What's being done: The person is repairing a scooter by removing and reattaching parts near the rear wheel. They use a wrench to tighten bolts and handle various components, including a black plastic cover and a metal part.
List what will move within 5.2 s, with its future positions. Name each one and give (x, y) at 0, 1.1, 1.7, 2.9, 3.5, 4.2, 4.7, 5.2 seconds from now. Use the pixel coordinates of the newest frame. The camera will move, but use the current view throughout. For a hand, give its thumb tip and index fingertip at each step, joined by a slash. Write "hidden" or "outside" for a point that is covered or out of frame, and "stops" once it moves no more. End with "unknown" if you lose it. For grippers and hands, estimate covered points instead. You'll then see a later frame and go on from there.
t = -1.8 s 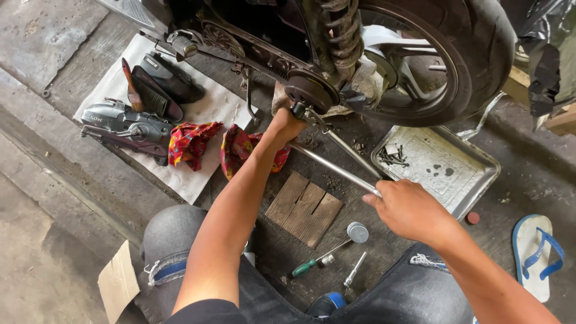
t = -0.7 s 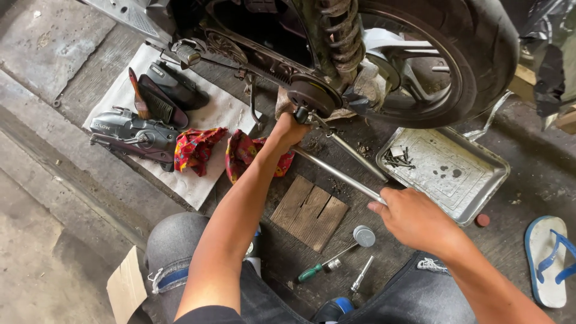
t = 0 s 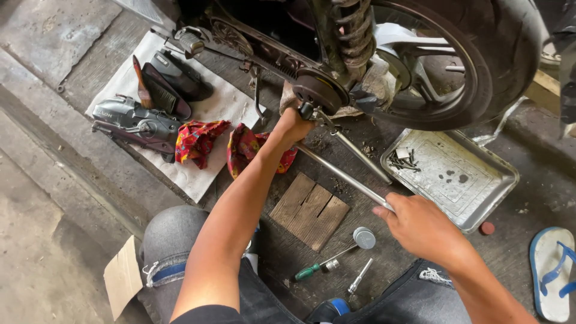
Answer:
long chrome breaker bar: (348, 178) (347, 179) (348, 179) (333, 204) (334, 184) (340, 190) stops
black deep socket: (307, 111) (308, 112) (307, 110) (289, 149) (290, 156) stops
faded red patterned rag: (248, 150) (248, 150) (248, 150) (248, 150) (248, 150) (257, 142) (263, 141) (267, 143)
small white block: hidden hidden hidden hidden (400, 148) (407, 146) (427, 153) hidden
left hand: (316, 123)/(309, 125) (323, 115)/(317, 116) (318, 121)/(310, 122) (296, 161)/(292, 164) (298, 146)/(288, 141) (285, 152)/(277, 148) (275, 149)/(268, 144) (271, 150)/(266, 144)
right hand: (379, 211)/(396, 223) (379, 215)/(396, 226) (381, 215)/(397, 225) (360, 235)/(378, 238) (362, 204)/(365, 197) (402, 152)/(417, 145) (422, 156)/(438, 152) (426, 171)/(427, 166)

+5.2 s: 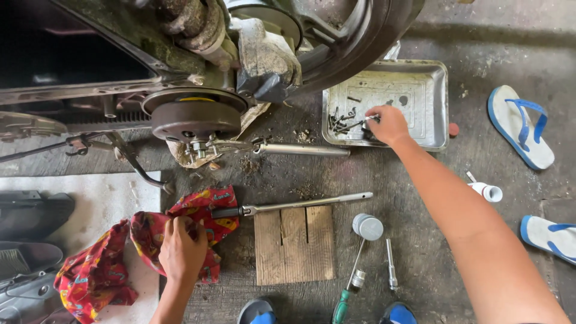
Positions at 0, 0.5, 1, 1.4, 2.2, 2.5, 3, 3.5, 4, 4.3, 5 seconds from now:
metal clutch holder tool: (281, 148) (281, 148) (281, 148) (281, 148) (281, 148) (284, 147) (273, 153) (299, 180) (283, 193) stops
faded red patterned rag: (182, 232) (177, 226) (166, 229) (160, 242) (126, 249) (129, 268) (129, 268) (129, 268) (129, 268) (129, 268) (171, 256)
small dark ring washer: hidden hidden hidden hidden hidden hidden hidden hidden (238, 232) (199, 272) (203, 251)
left hand: (200, 225)/(187, 224) (199, 236)/(183, 232) (228, 220)/(212, 221) (156, 238)/(142, 240) (183, 248)/(185, 247) (194, 202)/(178, 176) (214, 168)/(209, 176) (235, 172)/(236, 179) (229, 249)/(229, 243) (185, 291)/(181, 282) (170, 253)/(163, 247)
right hand: (371, 123)/(368, 117) (355, 111)/(351, 110) (351, 109)/(355, 110) (300, 186)/(300, 185) (200, 246)/(189, 229) (302, 142)/(294, 135) (271, 134)/(268, 132) (278, 165)/(276, 162) (251, 234)/(255, 216) (219, 273)/(228, 256) (207, 252)/(216, 230)

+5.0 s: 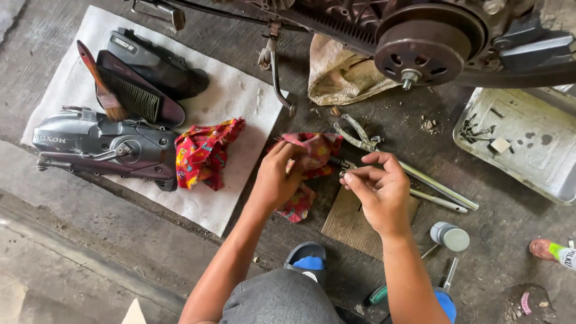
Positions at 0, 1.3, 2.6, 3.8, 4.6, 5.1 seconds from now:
faded red patterned rag: (306, 167) (323, 169) (307, 160) (313, 184) stops
small dark ring washer: (344, 175) hidden hidden (353, 181) (355, 188) (360, 189)
left hand: (308, 163)/(305, 155) (313, 163)/(320, 171) (313, 169)/(316, 176) (342, 172)/(346, 183) (347, 190)/(368, 186) (349, 188)/(354, 211)
right hand: (350, 177)/(364, 163) (346, 166)/(341, 171) (318, 181)/(321, 175) (358, 192)/(359, 189) (357, 194)/(363, 190) (358, 194)/(371, 186)

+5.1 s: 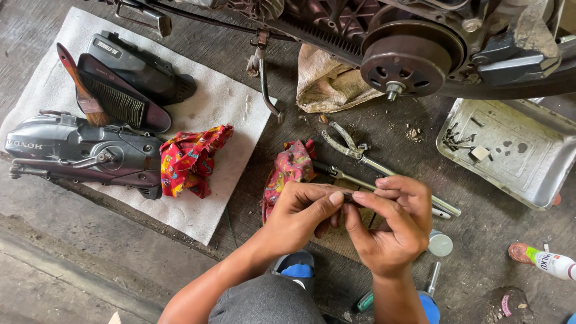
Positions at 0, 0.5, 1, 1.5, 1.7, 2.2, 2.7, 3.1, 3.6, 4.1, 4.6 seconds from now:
small dark ring washer: (348, 197) (366, 144) (391, 94) (392, 93) (392, 93) (393, 93) (399, 89) (398, 85) stops
left hand: (338, 197)/(343, 219) (359, 151)/(360, 150) (381, 101)/(382, 100) (384, 100)/(383, 93) (385, 98)/(384, 92) (385, 90)/(386, 84) (392, 83)/(394, 77) (386, 86)/(390, 80) (385, 92)/(388, 86) (383, 90)/(386, 87) (384, 90)/(390, 83)
right hand: (347, 202)/(359, 194) (368, 144)/(367, 144) (391, 103)/(391, 102) (392, 103)/(390, 101) (397, 102)/(392, 101) (403, 99)/(398, 97) (404, 93)/(400, 91) (403, 90)/(403, 90) (397, 96)/(397, 95) (401, 93)/(401, 92) (402, 88)/(402, 87)

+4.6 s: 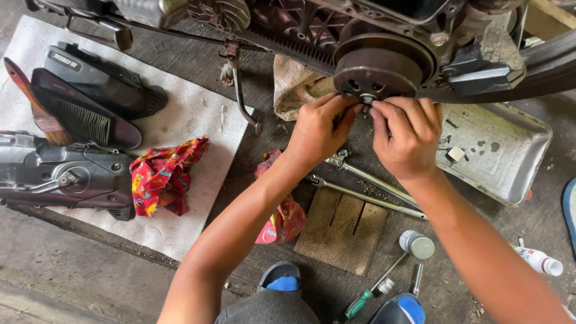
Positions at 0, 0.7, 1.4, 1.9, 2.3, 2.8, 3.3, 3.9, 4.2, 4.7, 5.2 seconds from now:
metal clutch holder tool: (364, 175) (364, 175) (358, 172) (363, 161) (346, 164) (331, 162) (315, 146) (384, 188) (415, 181) (419, 171) (411, 169)
left hand: (357, 105)/(363, 98) (320, 184)/(327, 180) (280, 191)/(274, 189) (317, 142)/(318, 132) (315, 142)/(322, 135) (306, 139)/(304, 132) (293, 139)/(292, 130) (370, 205)/(354, 182) (356, 171)/(357, 183) (368, 184)/(370, 188) (385, 191)/(374, 181)
right hand: (375, 102)/(376, 102) (413, 195)/(423, 198) (356, 179)/(361, 168) (354, 178)/(359, 165) (337, 172)/(344, 165) (329, 181)/(337, 147) (323, 151)/(327, 137) (365, 192)/(359, 194) (386, 185)/(380, 183) (393, 177)/(384, 170) (401, 176)/(394, 158)

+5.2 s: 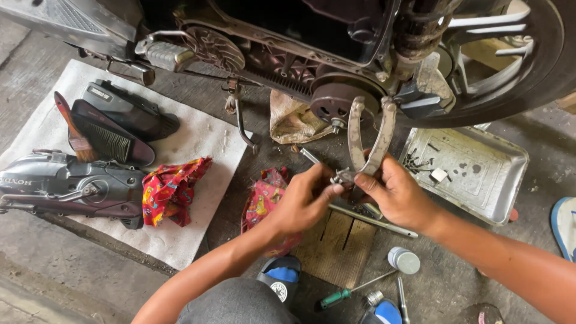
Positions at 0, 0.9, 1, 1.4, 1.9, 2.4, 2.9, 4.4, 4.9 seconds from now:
long chrome breaker bar: (369, 221) (369, 221) (369, 221) (369, 221) (346, 209) (455, 215) (498, 234) (461, 222) (446, 218)
black deep socket: (288, 192) (288, 192) (288, 192) (288, 192) (303, 200) (324, 211) hidden (279, 180) (279, 180)
metal clutch holder tool: (362, 171) (329, 186) (317, 184) (303, 171) (323, 173) stops
faded red patterned rag: (267, 205) (273, 225) (266, 221) (211, 248) (195, 256) stops
short silver socket: (374, 297) (374, 297) (374, 297) (374, 297) (374, 297) (374, 297) (374, 297) (317, 200) (326, 206)
left hand: (343, 191)/(336, 184) (287, 226)/(296, 194) (271, 220)/(276, 215) (196, 252)/(195, 255) (311, 212)/(311, 189) (344, 224)/(337, 201) (279, 191)/(286, 181) (333, 214)/(333, 185) (341, 211)/(336, 196)
right hand: (358, 179)/(353, 165) (327, 198)/(326, 191) (314, 192)/(315, 182) (299, 176)/(303, 167) (329, 213)/(335, 203) (378, 221)/(385, 210) (446, 216)/(460, 221) (398, 214)/(416, 227) (385, 217)/(426, 235)

